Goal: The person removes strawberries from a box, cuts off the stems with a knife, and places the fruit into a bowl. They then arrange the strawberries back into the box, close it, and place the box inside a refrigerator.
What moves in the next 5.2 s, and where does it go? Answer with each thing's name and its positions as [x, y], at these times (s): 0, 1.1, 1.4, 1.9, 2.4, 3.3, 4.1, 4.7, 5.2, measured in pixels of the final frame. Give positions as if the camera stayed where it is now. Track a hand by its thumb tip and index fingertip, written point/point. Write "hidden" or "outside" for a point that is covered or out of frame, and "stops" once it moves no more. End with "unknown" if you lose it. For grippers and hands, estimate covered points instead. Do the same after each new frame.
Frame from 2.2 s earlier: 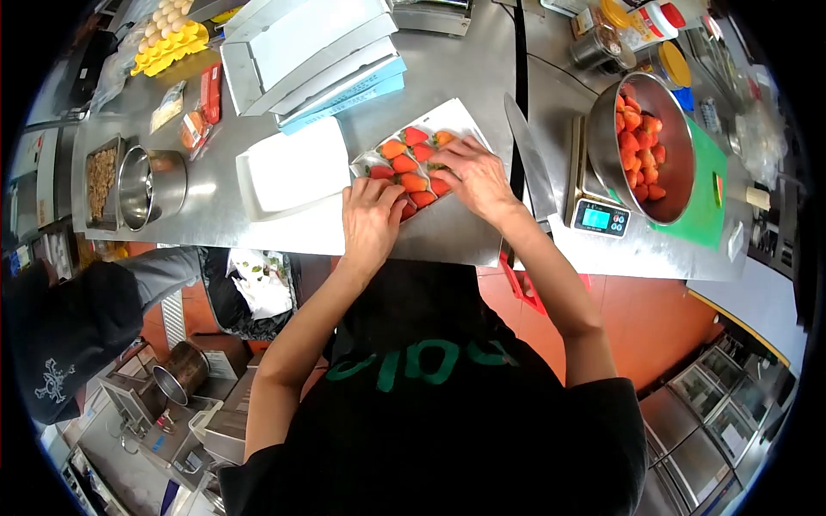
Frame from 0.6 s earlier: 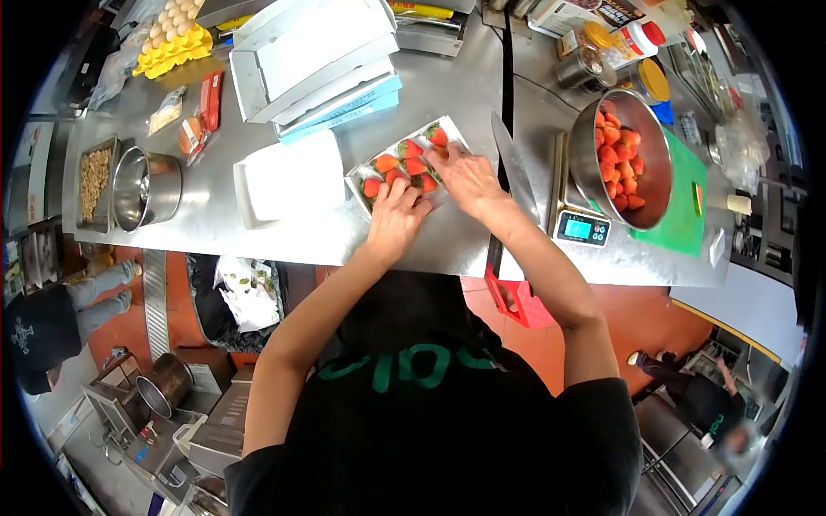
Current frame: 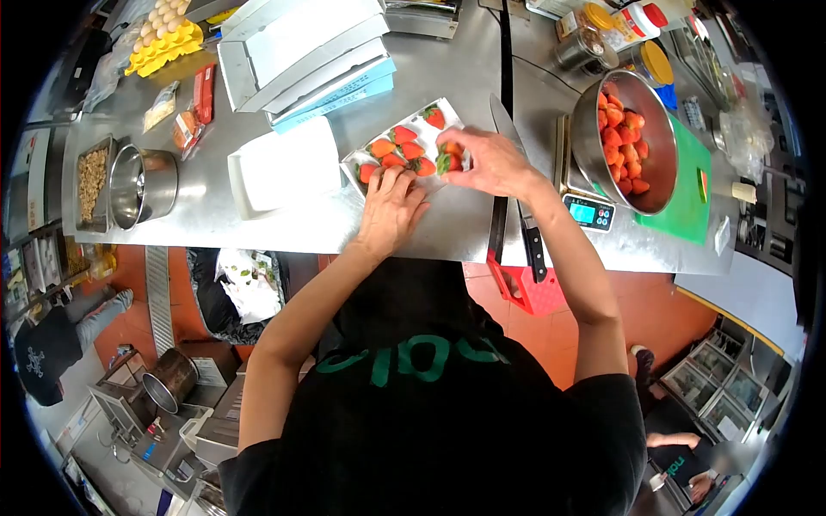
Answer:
large black-handled knife: [519, 181] [519, 181] [519, 181] [519, 181] [523, 172] [259, 344] [181, 399] [188, 390] [201, 339]
orange-red strawberry: hidden hidden hidden [397, 155] [396, 162] [293, 305] [190, 370] [191, 370] [202, 375]
red strawberry with leaves: [434, 116] [430, 116] [431, 117] [449, 145] [441, 151] stops
left hand: [425, 206]/[420, 191] [412, 188]/[413, 184] [427, 186]/[429, 185] [403, 147]/[405, 142] [392, 173]/[392, 151] [293, 325]/[288, 292] [194, 376]/[189, 365] [188, 378]/[190, 370] [210, 378]/[182, 356]
right hand: [450, 170]/[445, 132] [430, 126]/[436, 114] [434, 122]/[440, 110] [456, 150]/[455, 135] [519, 192]/[532, 182] [333, 337]/[300, 331] [201, 377]/[175, 381] [201, 371]/[176, 374] [211, 331]/[190, 326]

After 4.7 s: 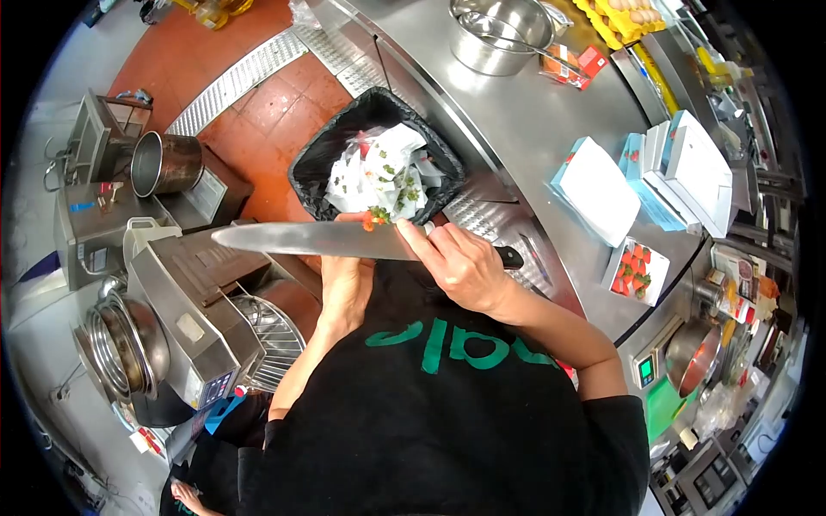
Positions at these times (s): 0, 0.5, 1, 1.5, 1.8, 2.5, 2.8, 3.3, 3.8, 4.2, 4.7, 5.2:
white cardboard strawberry tray: [635, 271] [635, 271] [635, 271] [635, 271] [635, 271] [633, 269] [614, 282] [616, 289] [694, 305] [694, 305] [671, 330] [676, 359]
strawberry-printed box lid: [595, 191] [595, 191] [595, 191] [595, 191] [595, 191] [595, 191] [595, 191] [595, 191] [640, 313] [622, 299] [621, 284] [620, 291]
large black-handled knife: [361, 241] [392, 197] [538, 257] [640, 326] [643, 343] [656, 331] stops
orange-red strawberry: [374, 221] [371, 237] [522, 284] [618, 317] [699, 372] hidden hidden hidden hidden hidden hidden hidden
left hand: [366, 227]/[362, 216] [373, 249]/[371, 193] [353, 208]/[352, 191] [613, 327]/[624, 313] [692, 383]/[706, 367] [597, 259]/[593, 242] [583, 270]/[588, 249] [608, 243]/[620, 223] [663, 286]/[660, 284] [639, 266]/[636, 259] [624, 282]/[605, 263] [639, 283]/[638, 266]
right hand: [429, 248]/[402, 217] [432, 211]/[414, 178] [554, 303]/[567, 280] [629, 341]/[644, 339] [632, 359]/[650, 357] [657, 302]/[657, 296] [634, 308]/[630, 311] [637, 312]/[635, 318] [690, 340]/[701, 305] [651, 323]/[650, 316] [636, 317]/[634, 325] [635, 334]/[630, 332]

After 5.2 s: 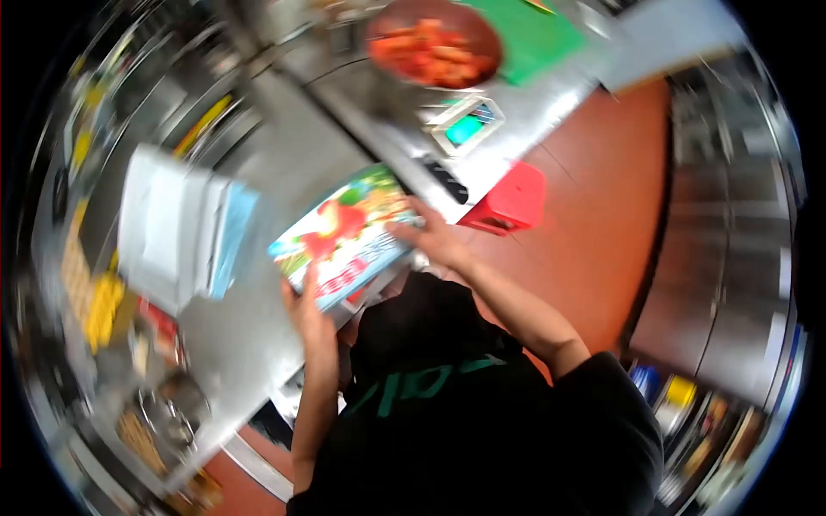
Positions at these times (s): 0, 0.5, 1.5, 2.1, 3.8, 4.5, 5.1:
white cardboard strawberry tray: [368, 286] [623, 317] [756, 253] [754, 201] hidden hidden hidden
strawberry-printed box lid: [346, 237] [535, 238] [713, 279] [733, 210] [722, 117] [714, 111] [711, 109]
left hand: [312, 266]/[298, 255] [549, 263]/[549, 239] [725, 228]/[722, 250] [730, 193]/[726, 202] [723, 111]/[719, 108] [718, 102]/[716, 101] [742, 115]/[742, 116]
right hand: [389, 226]/[397, 206] [608, 234]/[596, 214] [732, 291]/[729, 280] [741, 210]/[737, 205] [725, 121]/[724, 122] [719, 112]/[718, 114] [718, 103]/[719, 112]

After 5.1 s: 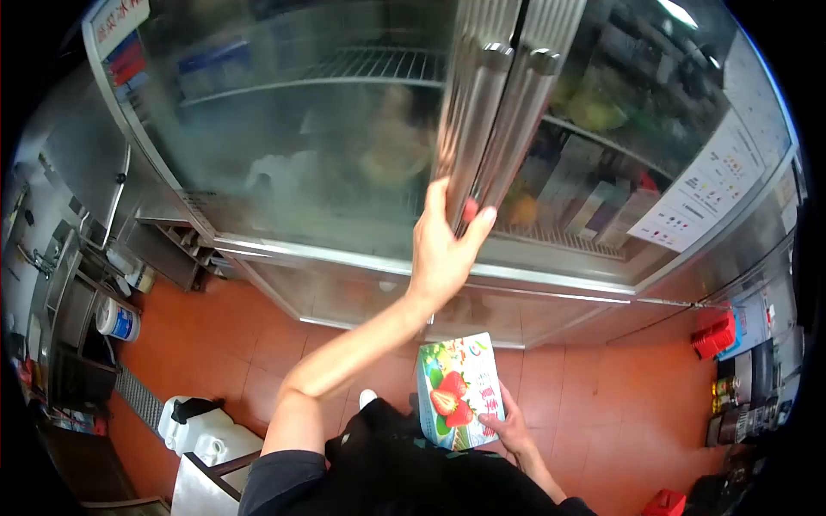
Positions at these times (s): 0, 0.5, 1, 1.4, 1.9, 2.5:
strawberry-printed box lid: [461, 391] [304, 169] outside hidden hidden hidden
glass refrigerator door: [303, 135] [85, 312] [71, 246] [88, 251] hidden hidden
left hand: [491, 212]/[462, 185] outside/[122, 493] [89, 420]/[90, 409] [88, 347]/[88, 339] [542, 344]/[539, 334] [558, 389]/[551, 390]
right hand: [476, 418]/[492, 381] [353, 191]/[343, 157] outside outside [629, 418]/[623, 416] [695, 434]/[693, 429]

